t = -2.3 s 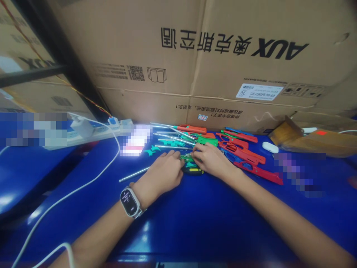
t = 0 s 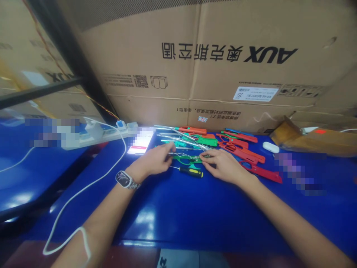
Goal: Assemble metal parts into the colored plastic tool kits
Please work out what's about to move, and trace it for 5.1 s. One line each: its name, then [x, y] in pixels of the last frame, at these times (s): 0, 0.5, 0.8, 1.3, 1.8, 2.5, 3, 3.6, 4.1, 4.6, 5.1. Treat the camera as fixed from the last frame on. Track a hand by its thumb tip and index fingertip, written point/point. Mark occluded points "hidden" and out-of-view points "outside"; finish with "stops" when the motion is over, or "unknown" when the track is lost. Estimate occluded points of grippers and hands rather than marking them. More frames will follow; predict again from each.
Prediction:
left hand: [172, 158]/[175, 153] [176, 156]/[178, 155] [178, 156]/[177, 152] [171, 158]/[174, 159] [174, 157]/[178, 158] [176, 158]/[178, 160] [180, 157]/[178, 159] [184, 157]/[185, 158] [183, 155]/[185, 157] [182, 155]/[186, 156] [178, 155]/[184, 158]

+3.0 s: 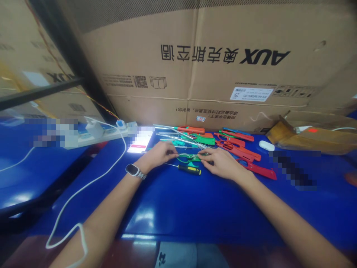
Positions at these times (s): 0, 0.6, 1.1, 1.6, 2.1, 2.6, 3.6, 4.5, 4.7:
small teal plastic trigger: [191, 165] [191, 165] [191, 165] [191, 165] [191, 165] [191, 165] [191, 165] [190, 158] [187, 155]
left hand: [179, 156]/[177, 157] [183, 155]/[183, 156] [182, 153]/[183, 155] [180, 153]/[184, 154] [176, 153]/[182, 157] [184, 153]/[181, 156] [184, 157]/[185, 159] [189, 162]/[192, 154] [187, 157]/[188, 156]
right hand: [202, 161]/[196, 160] [202, 160]/[196, 160] [202, 160]/[196, 160] [202, 161]/[196, 160] [202, 161]/[196, 160] [202, 161]/[196, 160] [202, 158]/[196, 156] [192, 160]/[195, 163] [191, 154]/[190, 156]

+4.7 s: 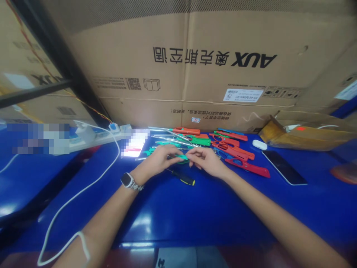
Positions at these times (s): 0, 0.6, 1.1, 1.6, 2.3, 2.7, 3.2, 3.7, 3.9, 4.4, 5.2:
left hand: [184, 159]/[184, 158] [180, 152]/[182, 151] [186, 156]/[186, 150] [181, 158]/[187, 152] [179, 160]/[183, 155] [180, 161]/[182, 158] [177, 159]/[184, 158] [177, 156]/[181, 156] [177, 156]/[181, 157] [178, 158]/[181, 159] [178, 159]/[181, 158]
right hand: [187, 156]/[186, 158] [185, 155]/[183, 150] [187, 153]/[183, 153] [184, 154]/[184, 156] [187, 161]/[186, 161] [187, 161]/[186, 161] [191, 162]/[188, 160] [191, 162]/[188, 161] [190, 162]/[189, 162] [189, 162]/[190, 162] [182, 160]/[184, 157]

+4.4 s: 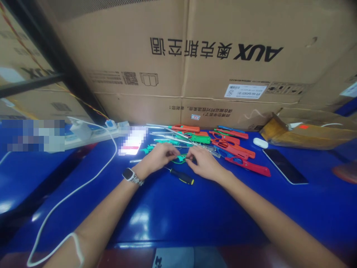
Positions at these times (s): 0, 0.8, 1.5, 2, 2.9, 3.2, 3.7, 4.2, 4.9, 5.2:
green plastic lighter housing: [184, 159] [184, 158] [182, 158] [182, 157] [181, 155] [183, 154] [183, 154] [184, 153] [183, 149] [181, 148]
left hand: [177, 157]/[180, 157] [177, 157]/[179, 157] [174, 158]/[175, 158] [175, 156]/[174, 156] [177, 153]/[182, 153] [178, 152]/[181, 154] [178, 151]/[180, 154] [178, 150]/[179, 154] [176, 148]/[178, 151] [176, 146]/[177, 149]
right hand: [188, 160]/[189, 161] [180, 159]/[183, 155] [182, 160]/[181, 160] [183, 158]/[182, 157] [183, 156]/[181, 158] [185, 156]/[182, 155] [184, 155]/[184, 155] [184, 155]/[184, 155] [182, 152]/[181, 151] [183, 150]/[181, 149]

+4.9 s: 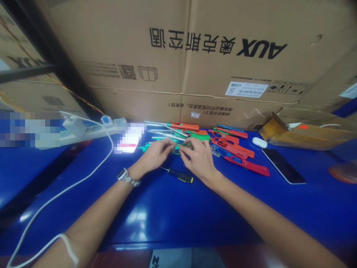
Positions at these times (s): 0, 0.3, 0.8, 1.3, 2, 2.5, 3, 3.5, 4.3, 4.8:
green plastic lighter housing: [182, 147] [180, 146] [179, 147] [185, 146] [188, 148] [191, 144] [188, 147] [188, 146] [190, 147] [187, 148]
left hand: [175, 146]/[176, 149] [175, 144]/[176, 147] [180, 148]/[181, 145] [179, 145]/[177, 148] [181, 144]/[181, 147] [188, 145]/[182, 156] [189, 142]/[186, 150] [188, 144]/[184, 147] [184, 144]/[183, 143] [181, 144]/[181, 144]
right hand: [181, 150]/[179, 150] [182, 148]/[180, 147] [182, 148]/[183, 151] [186, 151]/[185, 140] [185, 149]/[188, 151] [190, 144]/[190, 147] [185, 148]/[188, 151] [185, 147]/[189, 149] [185, 147]/[190, 147] [186, 151]/[183, 145]

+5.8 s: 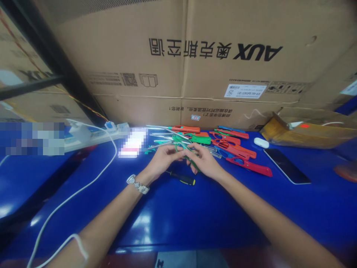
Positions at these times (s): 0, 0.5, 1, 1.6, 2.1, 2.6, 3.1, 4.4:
green plastic lighter housing: [189, 156] [188, 150] [187, 151] [187, 153] [185, 158] [176, 157] [176, 154] [180, 153]
long silver metal tube: [156, 147] [156, 138] [143, 134] [147, 126] [156, 129] [155, 133] [156, 138] [162, 139]
left hand: [190, 153]/[188, 154] [177, 144]/[179, 148] [170, 136]/[172, 142] [174, 137]/[178, 139] [178, 143]/[181, 145] [176, 145]/[179, 149] [175, 144]/[177, 150] [173, 143]/[176, 147]
right hand: [184, 150]/[185, 152] [185, 152]/[191, 160] [185, 154]/[190, 161] [187, 156]/[188, 156] [185, 161]/[188, 160] [176, 160]/[175, 158] [175, 153]/[175, 154] [177, 150]/[178, 152]

